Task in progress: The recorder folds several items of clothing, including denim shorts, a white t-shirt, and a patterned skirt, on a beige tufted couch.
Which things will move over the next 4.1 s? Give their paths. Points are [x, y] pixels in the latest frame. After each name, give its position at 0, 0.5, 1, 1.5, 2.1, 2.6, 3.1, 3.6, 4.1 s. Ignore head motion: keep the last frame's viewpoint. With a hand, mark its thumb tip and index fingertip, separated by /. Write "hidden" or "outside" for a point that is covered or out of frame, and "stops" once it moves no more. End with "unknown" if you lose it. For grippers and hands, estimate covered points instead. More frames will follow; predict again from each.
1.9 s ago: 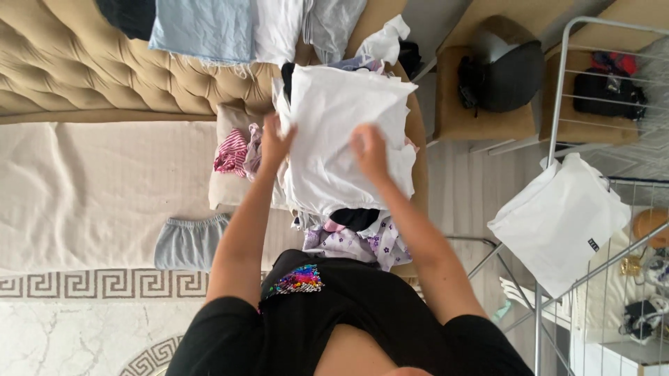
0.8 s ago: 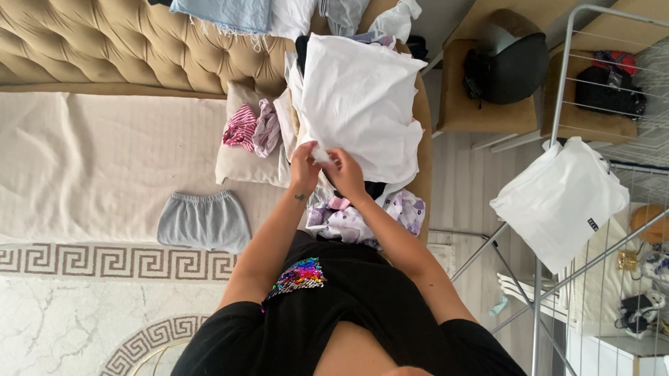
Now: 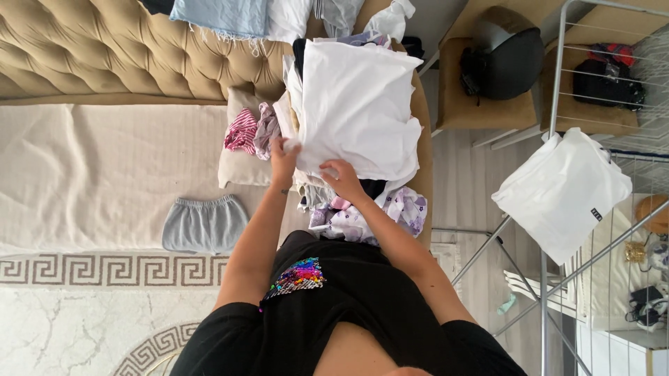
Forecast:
plain white t-shirt: [360, 109] [358, 115] [361, 107] [357, 123] [368, 120] [368, 112] [364, 117] [370, 114] [359, 113]
left hand: [298, 145]/[289, 138] [318, 150]/[305, 140] [314, 157]/[305, 154] [345, 184]/[356, 169] [351, 160]/[346, 135] [340, 181]/[345, 157] [374, 188]/[384, 167] [374, 163]/[374, 147] [359, 152]/[354, 146]
right hand: [321, 174]/[322, 166] [319, 122]/[325, 114] [307, 87]/[314, 70] [362, 80]/[357, 77] [336, 100]/[338, 73] [378, 89]/[382, 80] [399, 157]/[398, 162] [396, 149]/[401, 146] [400, 119]/[391, 121]

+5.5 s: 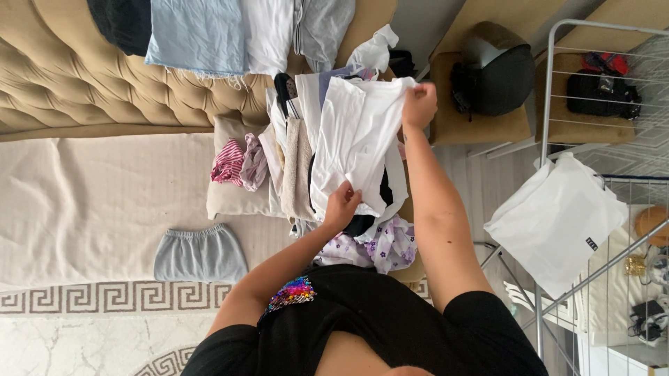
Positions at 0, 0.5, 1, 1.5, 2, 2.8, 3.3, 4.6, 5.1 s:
plain white t-shirt: [355, 141] [354, 143] [353, 138] [343, 146] [347, 152] [355, 167] [363, 197] [364, 176] [356, 177]
left hand: [360, 192]/[354, 196] [341, 191]/[343, 193] [349, 195]/[350, 195] [331, 193]/[321, 178] [314, 205]/[334, 184] [316, 203]/[336, 188] [329, 193]/[329, 189] [342, 184]/[332, 183] [331, 175]/[321, 172]
right hand: [408, 86]/[415, 88] [403, 96]/[411, 97] [409, 76]/[412, 81] [345, 114]/[349, 90] [344, 203]/[346, 179] [380, 218]/[371, 207] [383, 193]/[391, 182] [353, 180]/[355, 160] [345, 177]/[357, 153]

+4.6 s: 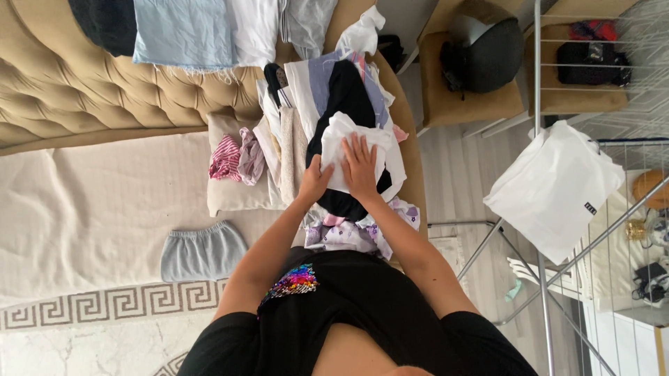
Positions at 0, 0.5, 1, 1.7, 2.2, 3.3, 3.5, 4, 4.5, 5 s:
plain white t-shirt: [352, 153] [346, 155] [347, 149] [345, 153] [355, 157] [594, 321] [600, 316] [583, 316] stops
black shorts with rainbow sequins: [346, 99] [346, 99] [346, 99] [346, 99] [346, 99] [346, 99] [346, 99] [346, 99] [358, 154] [359, 156]
left hand: [333, 166]/[324, 166] [321, 158]/[311, 156] [352, 160]/[353, 133] [332, 174]/[319, 145] [338, 177]/[327, 162] [537, 284]/[549, 269] [531, 279]/[537, 261] [408, 188]/[404, 169] [329, 187]/[314, 174] [341, 179]/[343, 176]
right hand: [343, 160]/[343, 139] [335, 158]/[345, 133] [340, 163]/[358, 136] [347, 174]/[367, 160] [367, 181]/[372, 185] [563, 324]/[586, 333] [571, 325]/[611, 349] [458, 199]/[466, 192] [356, 199]/[361, 199] [357, 196]/[369, 176]

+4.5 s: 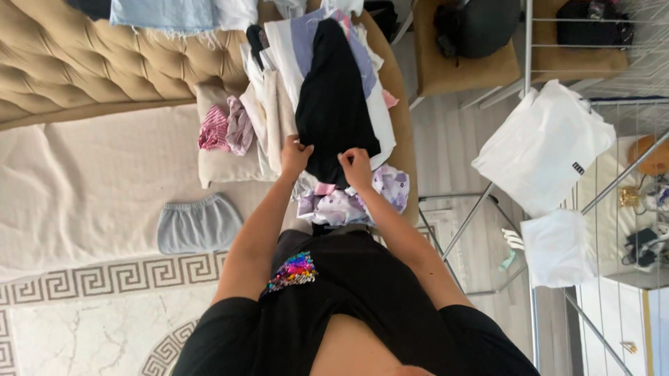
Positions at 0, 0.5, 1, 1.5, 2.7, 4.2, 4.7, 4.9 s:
black shorts with rainbow sequins: [334, 104] [328, 92] [349, 133] [362, 112] [324, 138] [330, 148] [301, 162] [302, 171]
left hand: [311, 146]/[295, 134] [313, 123]/[315, 120] [302, 117]/[281, 91] [347, 182]/[334, 135] [320, 136]/[316, 103] [264, 142]/[269, 133] [331, 151]/[335, 129] [335, 152]/[338, 126]
right hand: [338, 156]/[344, 156] [335, 146]/[345, 125] [450, 119]/[431, 101] [436, 95]/[400, 75] [336, 154]/[339, 130] [402, 111]/[382, 116] [332, 226]/[317, 221] [378, 198]/[358, 188]

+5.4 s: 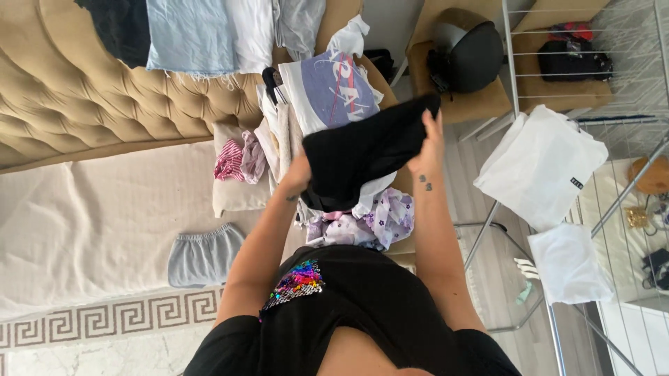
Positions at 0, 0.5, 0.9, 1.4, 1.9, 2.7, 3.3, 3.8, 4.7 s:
black shorts with rainbow sequins: [364, 149] [335, 155] [339, 138] [359, 157] [344, 156] [344, 166] [343, 157] [340, 169] [348, 167]
left hand: [328, 149]/[334, 137] [320, 121]/[317, 120] [303, 107]/[300, 108] [334, 142]/[339, 124] [319, 135]/[308, 134] [345, 157]/[342, 137] [311, 127]/[303, 112] [349, 147]/[344, 149] [357, 185]/[363, 156]
right hand: [428, 111]/[431, 93] [362, 150]/[374, 137] [376, 135]/[371, 130] [354, 159]/[363, 119] [374, 152]/[381, 125] [372, 137]/[366, 140] [384, 133]/[386, 126] [338, 165]/[339, 134] [349, 156]/[347, 138]

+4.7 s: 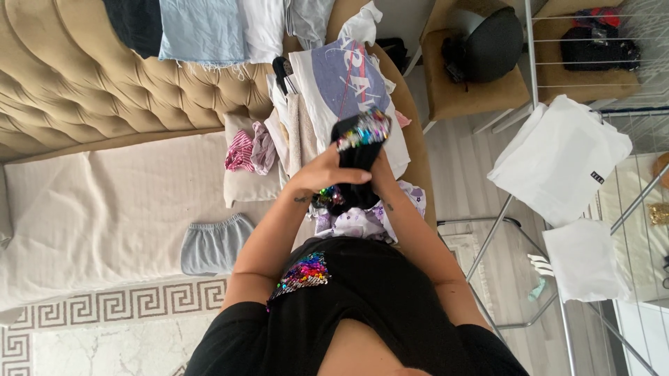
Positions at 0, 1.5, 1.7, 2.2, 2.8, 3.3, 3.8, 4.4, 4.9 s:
black shorts with rainbow sequins: [358, 157] [344, 177] [348, 179] [350, 164] [360, 126] [366, 129] [385, 124] [350, 140] [355, 138]
left hand: [365, 175]/[372, 145] [346, 130]/[350, 120] [358, 136]/[363, 124] [327, 150]/[314, 134] [286, 73]/[288, 64] [285, 71]/[279, 75] [307, 105]/[298, 106] [330, 109]/[313, 88] [341, 144]/[339, 145]
right hand: [358, 146]/[357, 128] [366, 148]/[377, 126] [343, 165]/[343, 143] [401, 131]/[392, 117] [431, 91]/[432, 89] [437, 118]/[449, 104] [469, 78]/[475, 78] [373, 112]/[367, 104] [364, 128]/[358, 115]

